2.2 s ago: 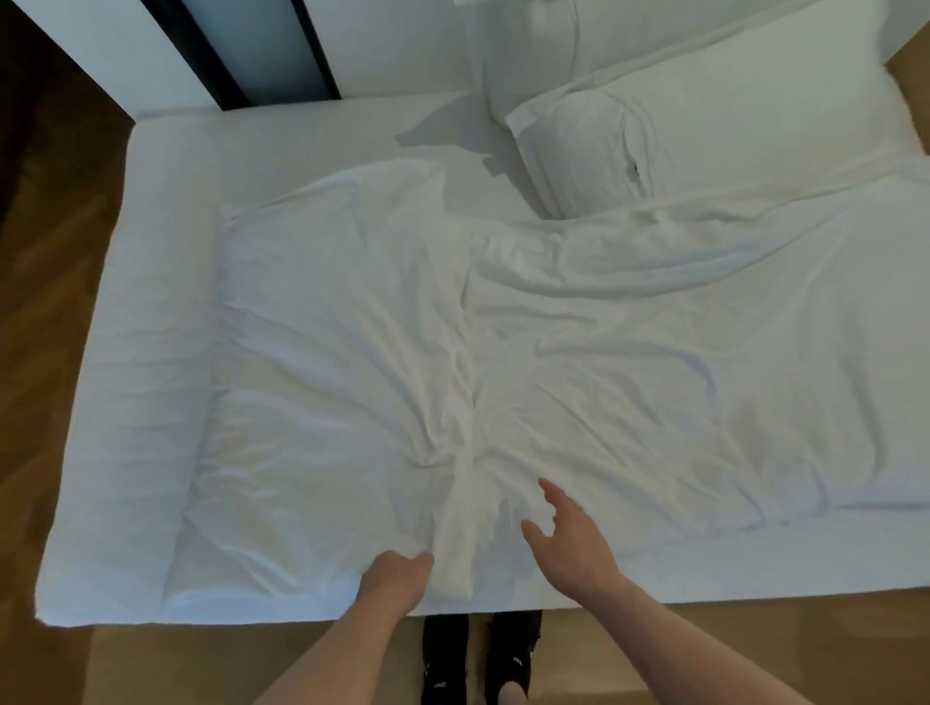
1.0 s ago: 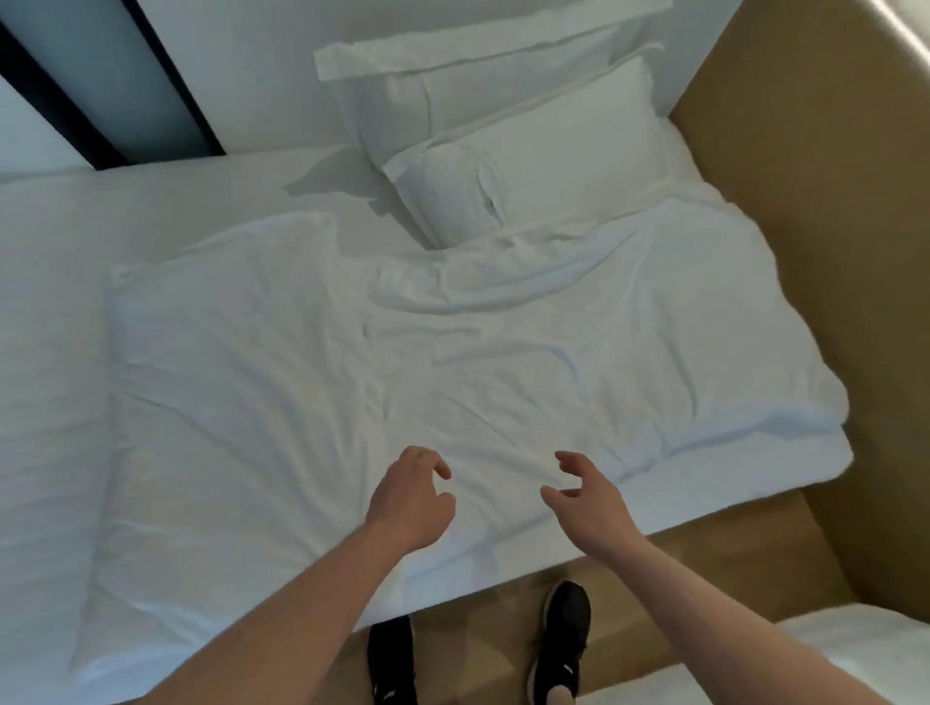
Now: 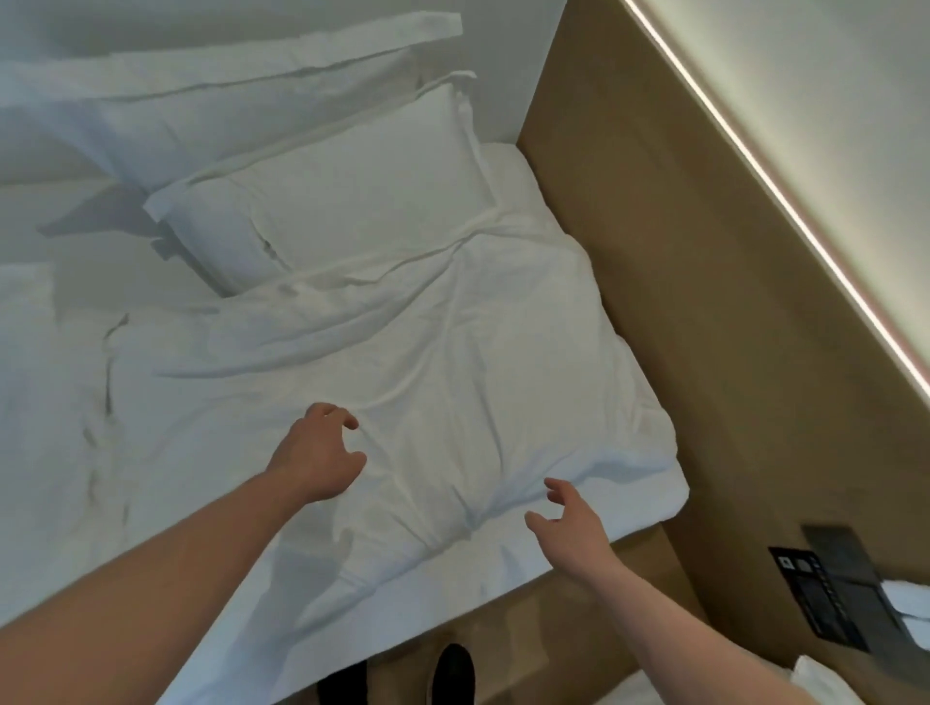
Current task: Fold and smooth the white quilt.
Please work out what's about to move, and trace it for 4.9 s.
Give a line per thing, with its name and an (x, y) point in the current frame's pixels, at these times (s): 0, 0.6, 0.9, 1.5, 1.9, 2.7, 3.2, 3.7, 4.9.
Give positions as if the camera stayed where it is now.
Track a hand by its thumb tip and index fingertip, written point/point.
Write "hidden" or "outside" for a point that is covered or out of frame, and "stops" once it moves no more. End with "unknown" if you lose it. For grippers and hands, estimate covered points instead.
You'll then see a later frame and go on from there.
white quilt: (298, 429) (298, 429) (396, 399) (381, 420) (344, 437) (242, 457) (264, 445) (243, 455) (221, 454)
left hand: (358, 454)/(354, 425) (540, 476)/(533, 452) (552, 482)/(543, 468) (551, 493)/(548, 467) (546, 489)/(554, 473) (344, 466)/(311, 460) (412, 423)/(365, 407) (343, 441)/(351, 450) (365, 518)/(361, 514)
right hand: (530, 510)/(547, 476) (629, 449)/(646, 448) (648, 414)/(654, 446) (633, 399)/(640, 409) (614, 401)/(622, 391) (449, 507)/(427, 479) (516, 370)/(535, 397) (475, 326)/(468, 328) (448, 309)/(461, 310)

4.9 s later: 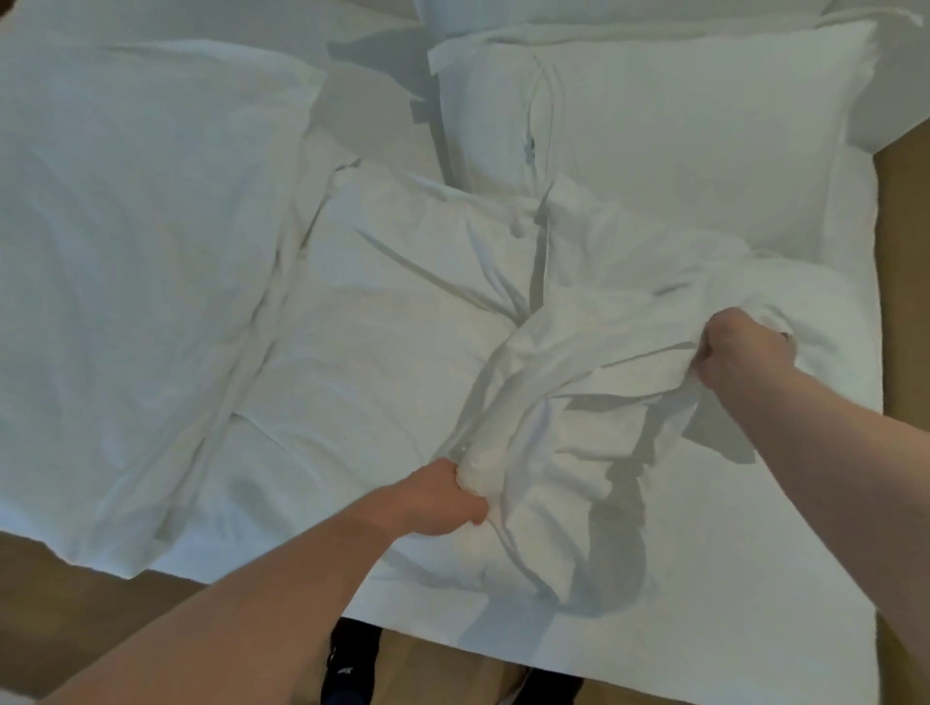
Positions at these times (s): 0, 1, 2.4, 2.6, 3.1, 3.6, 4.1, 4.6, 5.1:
white quilt: (371, 342) (336, 308) (324, 330) (331, 347) (327, 346) (373, 365) (382, 325) (430, 346) (412, 266)
left hand: (484, 517)/(478, 503) (464, 299)/(378, 266) (388, 536)/(368, 507) (382, 551)/(388, 541) (376, 453)/(329, 412) (487, 249)/(431, 249) (473, 205)/(454, 153) (471, 292)/(451, 244) (478, 290)/(458, 241)
right hand: (719, 326)/(727, 335) (544, 390)/(598, 362) (530, 576)/(556, 572) (583, 584)/(599, 568) (575, 546)/(617, 493) (514, 313)/(551, 283) (540, 263)/(590, 232) (528, 289)/(569, 254) (517, 298)/(551, 272)

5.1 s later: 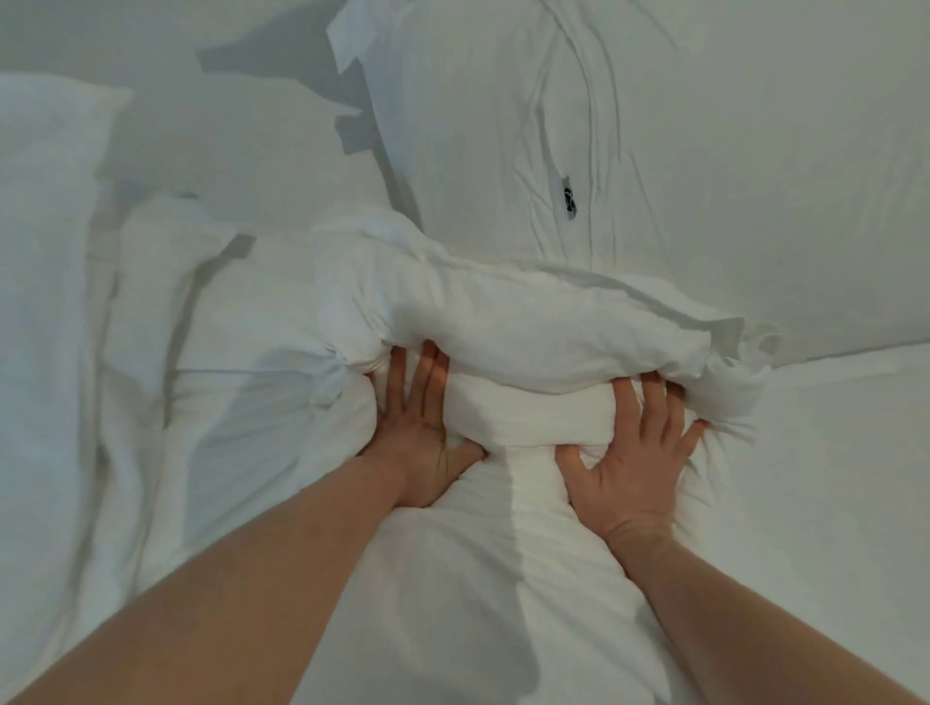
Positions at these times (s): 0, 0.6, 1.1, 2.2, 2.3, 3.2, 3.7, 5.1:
white quilt: (363, 422) (431, 565) outside outside outside outside outside hidden
left hand: (490, 440)/(443, 347) (484, 440)/(429, 366) outside outside outside outside outside unknown
right hand: (563, 437)/(618, 376) (582, 454)/(638, 379) outside outside outside outside outside unknown

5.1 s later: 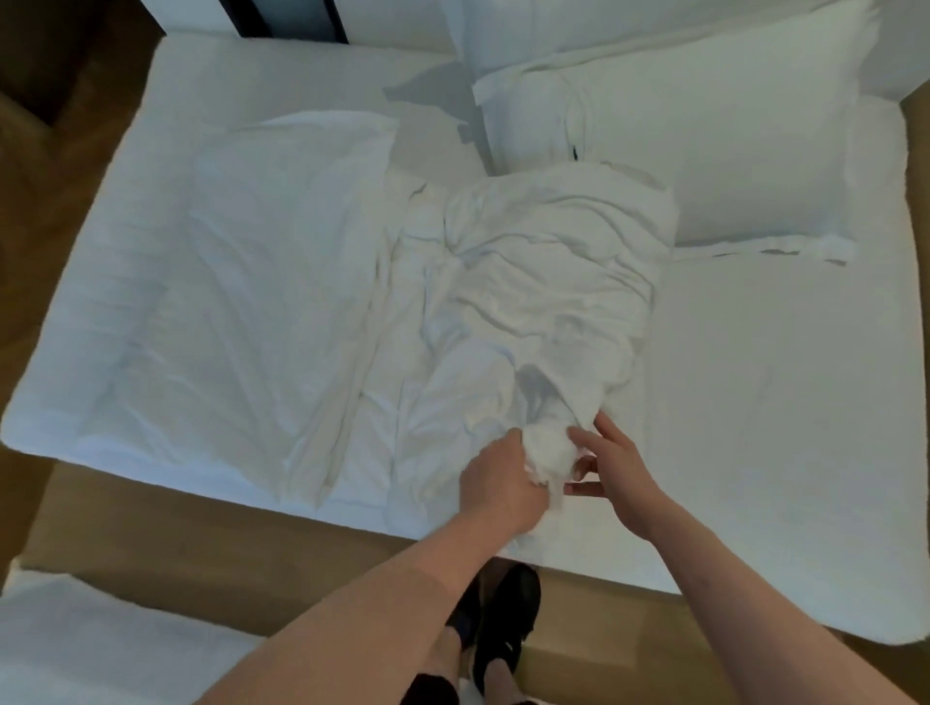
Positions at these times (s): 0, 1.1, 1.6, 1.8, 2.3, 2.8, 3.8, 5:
white quilt: (385, 327) (52, 313) (142, 285) (191, 289) (194, 292) (184, 293) (184, 306) (212, 305)
left hand: (545, 480)/(524, 452) outside (21, 377)/(9, 359) (42, 388)/(1, 421) (187, 444)/(191, 454) (181, 468)/(193, 454) (102, 304)/(98, 289) (85, 284)/(81, 292)
right hand: (567, 434)/(558, 410) outside/(11, 186) (210, 353)/(225, 325) (242, 388)/(288, 367) (240, 421)/(315, 408) (246, 404)/(310, 410) (224, 340)/(276, 307) (159, 354)/(203, 327)

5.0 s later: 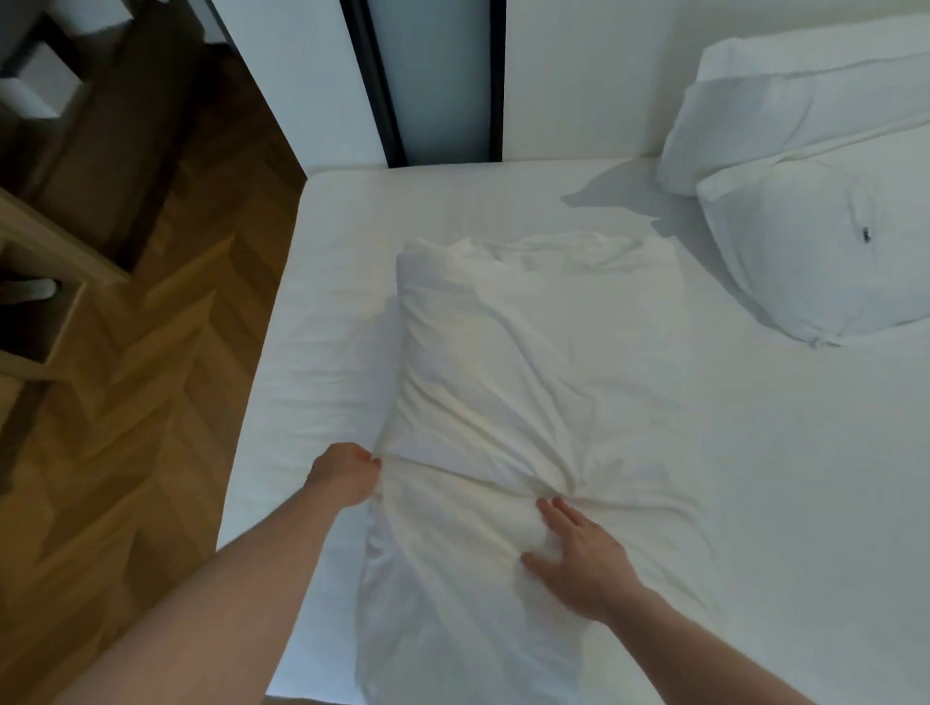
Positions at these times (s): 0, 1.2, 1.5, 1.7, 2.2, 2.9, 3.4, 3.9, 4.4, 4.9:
white quilt: (538, 465) (546, 400) (538, 387) (530, 381) (538, 375) (528, 390) (541, 448) (541, 467) (542, 470) (549, 459)
left hand: (378, 463)/(372, 474) (446, 273)/(403, 259) (504, 285)/(483, 276) (488, 262)/(477, 270) (483, 281)/(477, 288) (478, 273)/(453, 265) (460, 481)/(393, 448) (458, 548)/(379, 493) (497, 488)/(462, 421) (466, 596)/(393, 535)
right hand: (525, 549)/(540, 496) (520, 454)/(575, 399) (518, 431)/(582, 368) (497, 445)/(545, 386) (492, 431)/(518, 390) (500, 428)/(526, 388) (624, 499)/(674, 454) (630, 553)/(679, 510) (567, 535)/(596, 476) (508, 539)/(508, 475)

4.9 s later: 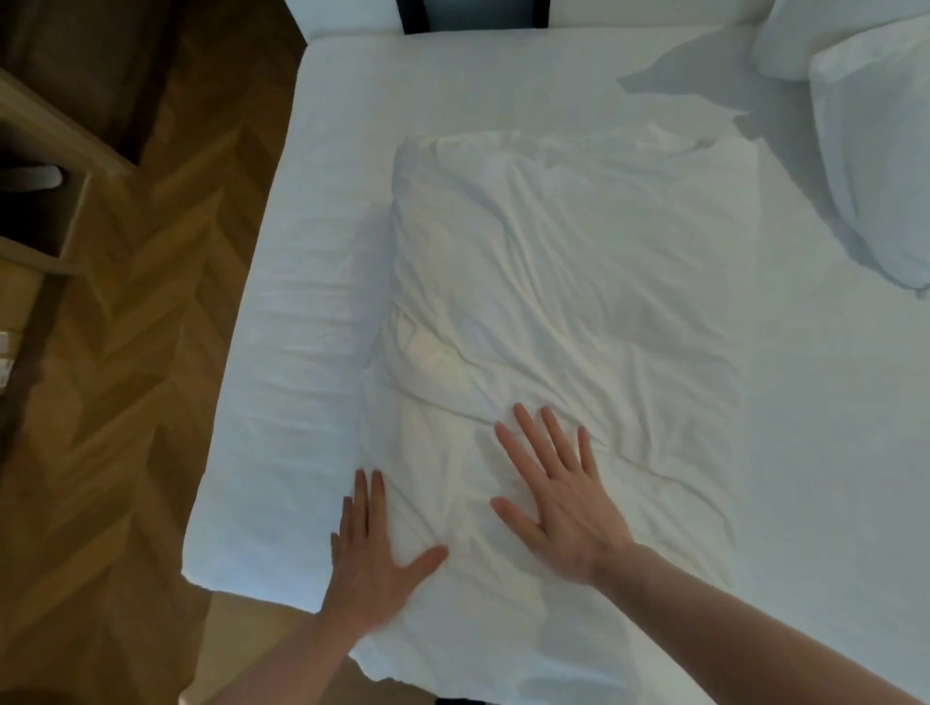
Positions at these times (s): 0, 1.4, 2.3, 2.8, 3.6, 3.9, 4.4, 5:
white quilt: (559, 407) (554, 405) outside outside outside hidden hidden hidden
left hand: (446, 548)/(373, 473) (432, 353)/(431, 376) (667, 588)/(584, 552) outside/(807, 523) unknown
right hand: (497, 497)/(504, 424) (704, 411)/(726, 437) outside unknown

